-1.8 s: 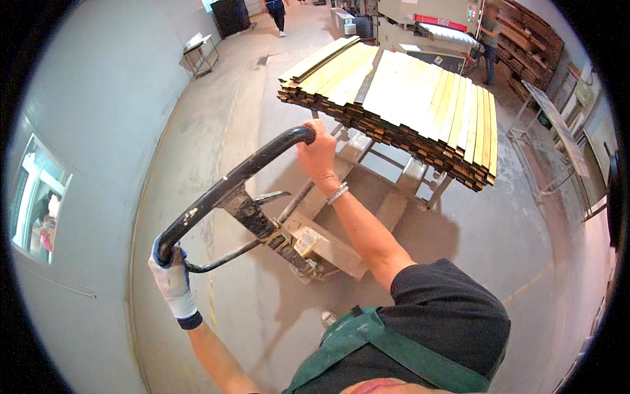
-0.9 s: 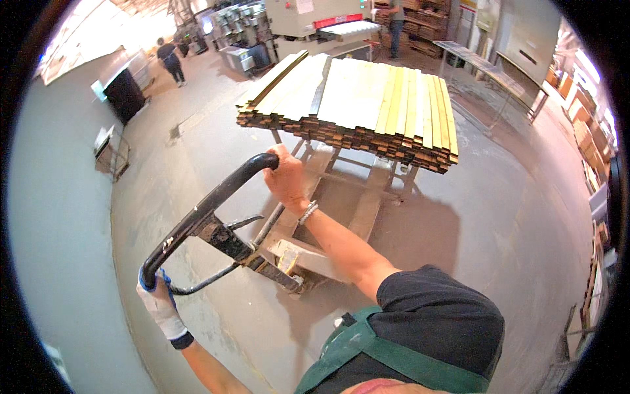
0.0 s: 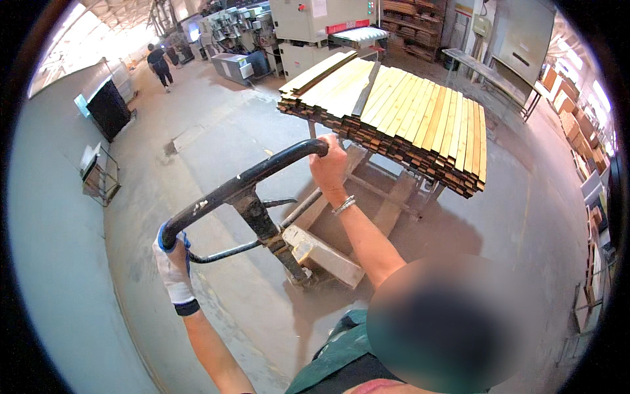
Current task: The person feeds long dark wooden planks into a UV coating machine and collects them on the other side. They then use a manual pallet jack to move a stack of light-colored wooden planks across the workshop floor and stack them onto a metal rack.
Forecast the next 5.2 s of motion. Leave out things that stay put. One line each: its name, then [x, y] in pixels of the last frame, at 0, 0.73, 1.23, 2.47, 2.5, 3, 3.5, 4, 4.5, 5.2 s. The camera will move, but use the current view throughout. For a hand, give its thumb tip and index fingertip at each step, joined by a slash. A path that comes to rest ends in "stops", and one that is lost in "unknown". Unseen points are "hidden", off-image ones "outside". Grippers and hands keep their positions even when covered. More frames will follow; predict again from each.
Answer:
manual pallet jack: [310, 251] [272, 230] [239, 211] [251, 205] [251, 205] [269, 211] [317, 260] [300, 231] [277, 218] [258, 219]
metal rack stacked with light wooden planks: [392, 113] [361, 105] [319, 98] [269, 93] [270, 93] [291, 90] [334, 102] [300, 111] [294, 101] [253, 105]
left hand: [179, 236]/[177, 225] [186, 167]/[194, 168] [228, 138]/[237, 135] [313, 126]/[318, 130] [312, 127]/[317, 131] [301, 148]/[308, 147] [343, 216]/[351, 214] [317, 202]/[325, 198] [307, 168]/[315, 168] [269, 189]/[276, 188]
right hand: [314, 146]/[319, 142] [309, 183]/[314, 178] [282, 222]/[287, 223] [330, 263]/[343, 275] [338, 267]/[352, 279] [451, 264]/[464, 273] [502, 280]/[496, 288] [357, 336]/[355, 339] [267, 280]/[271, 277] [258, 318]/[270, 324]

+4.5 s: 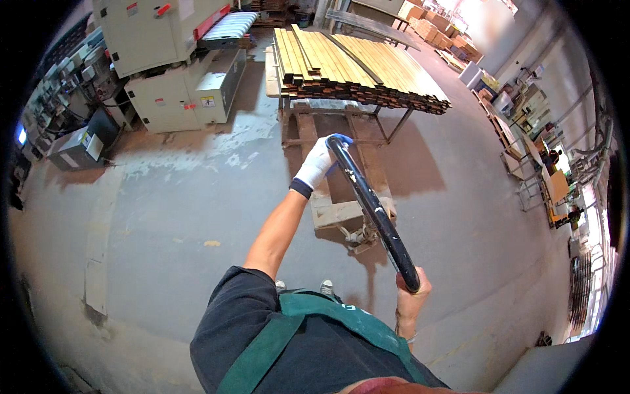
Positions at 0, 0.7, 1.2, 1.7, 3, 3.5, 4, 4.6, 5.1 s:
manual pallet jack: [352, 217] [345, 229] [323, 220] [340, 219] [376, 223] [368, 229] [365, 230] [410, 231] [457, 275]
metal rack stacked with light wooden planks: [356, 67] [354, 72] [348, 73] [358, 71] [366, 73] [362, 77] [361, 76] [388, 95] [388, 95]
left hand: [349, 146]/[351, 145] [357, 183]/[360, 180] [373, 247]/[381, 232] [413, 173]/[412, 166] [429, 155]/[424, 152] [431, 153]/[427, 149] [430, 150]/[425, 147] [421, 205]/[423, 191] [379, 247]/[368, 221]
right hand: [400, 276]/[404, 269] [435, 305]/[440, 299] [488, 308]/[487, 301] [503, 244]/[500, 249] [499, 219]/[517, 199] [499, 217]/[520, 196] [500, 217]/[520, 195] [506, 252]/[516, 253] [482, 291]/[485, 300]

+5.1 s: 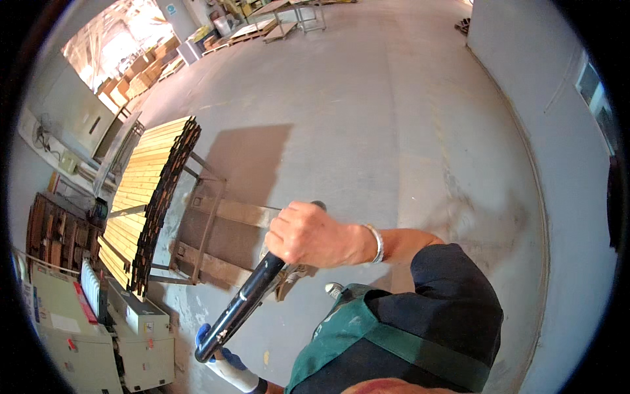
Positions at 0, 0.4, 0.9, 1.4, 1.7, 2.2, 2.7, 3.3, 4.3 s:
manual pallet jack: [264, 258] [281, 258] [296, 261] [293, 264] [286, 263] [285, 256] [279, 249] [276, 246] [251, 223]
left hand: [211, 341]/[203, 328] [286, 381]/[275, 374] [383, 353]/[369, 354] [396, 344]/[382, 350] [393, 343]/[378, 351] [384, 341]/[368, 356] [387, 207]/[376, 220] [374, 182]/[372, 194] [226, 87]/[236, 98]
right hand: [285, 239]/[295, 242] [393, 299]/[396, 298] [440, 250]/[438, 251] [434, 250]/[431, 251] [433, 255]/[426, 256] [429, 218]/[402, 234] [416, 161]/[402, 185] [387, 124]/[389, 145] [213, 96]/[212, 102]

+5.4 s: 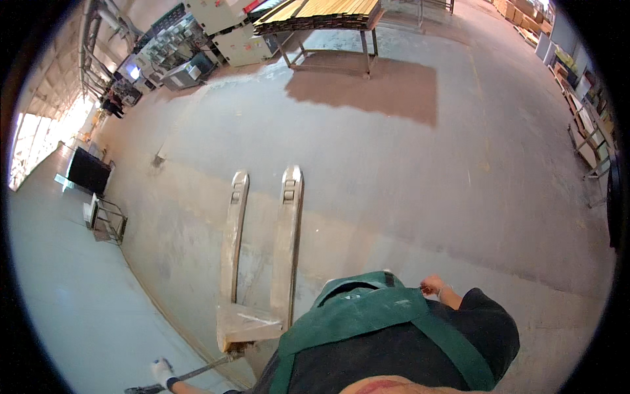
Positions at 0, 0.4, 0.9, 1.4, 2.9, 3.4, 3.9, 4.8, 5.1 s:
manual pallet jack: [248, 320] [240, 275] stops
left hand: [159, 357]/[159, 364] [246, 266]/[251, 274] [355, 99]/[352, 104] [401, 80]/[398, 83] [401, 5]/[399, 8] outside outside outside outside
right hand: [419, 282]/[420, 286] [419, 175]/[418, 177] [449, 155]/[447, 155] [446, 142]/[448, 145] [423, 28]/[424, 30] [414, 27]/[416, 29] [379, 11]/[382, 12] [300, 8]/[293, 8] [299, 7]/[294, 8]

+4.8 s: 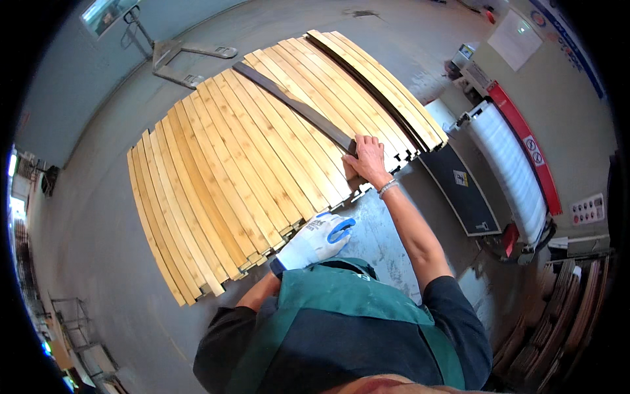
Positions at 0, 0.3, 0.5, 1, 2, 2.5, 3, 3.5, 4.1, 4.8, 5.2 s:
long dark wooden plank: [298, 106] [295, 106] [306, 103] [366, 77] [360, 83] [367, 69] stops
left hand: [348, 237]/[350, 224] [338, 212]/[335, 199] [349, 203]/[339, 191] [372, 193]/[368, 182] [390, 152]/[391, 146] [388, 170]/[387, 164] [384, 202]/[378, 194] [376, 223]/[372, 211] [254, 347]/[257, 330] [169, 345]/[165, 332] [140, 317]/[142, 303]
right hand: [346, 157]/[357, 140] [344, 153]/[354, 143] [357, 144]/[366, 140] [405, 125]/[414, 121] [402, 127]/[413, 115] [439, 163]/[434, 163] [395, 190]/[392, 192] [361, 208]/[352, 225] [248, 327]/[251, 354] [163, 343]/[171, 365] [145, 302]/[147, 317]

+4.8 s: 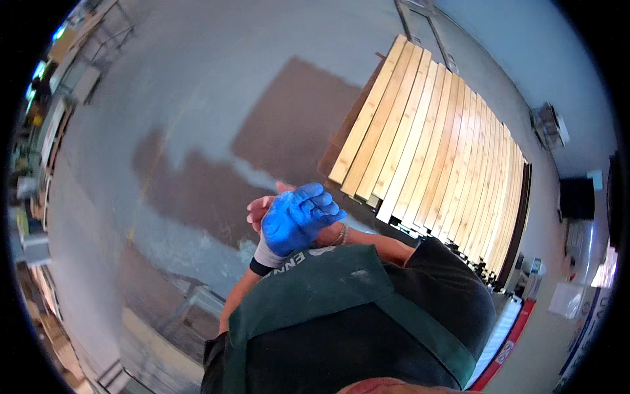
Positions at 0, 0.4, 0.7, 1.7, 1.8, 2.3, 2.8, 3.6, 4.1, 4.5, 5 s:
left hand: [280, 192]/[312, 184] [284, 128]/[314, 129] [269, 59]/[294, 73] [377, 23]/[381, 34] [391, 25]/[393, 34] [406, 48]/[412, 55] [403, 46]/[411, 54] [418, 53]/[426, 62] [417, 56]/[425, 65] [442, 69]/[448, 75] [439, 81]/[444, 88]
right hand: [280, 183]/[251, 209] [302, 126]/[273, 134] [353, 111]/[339, 104] [392, 104]/[369, 98] [392, 106]/[370, 101] [386, 121]/[376, 119] [380, 124]/[371, 122] [380, 120]/[369, 119] stops

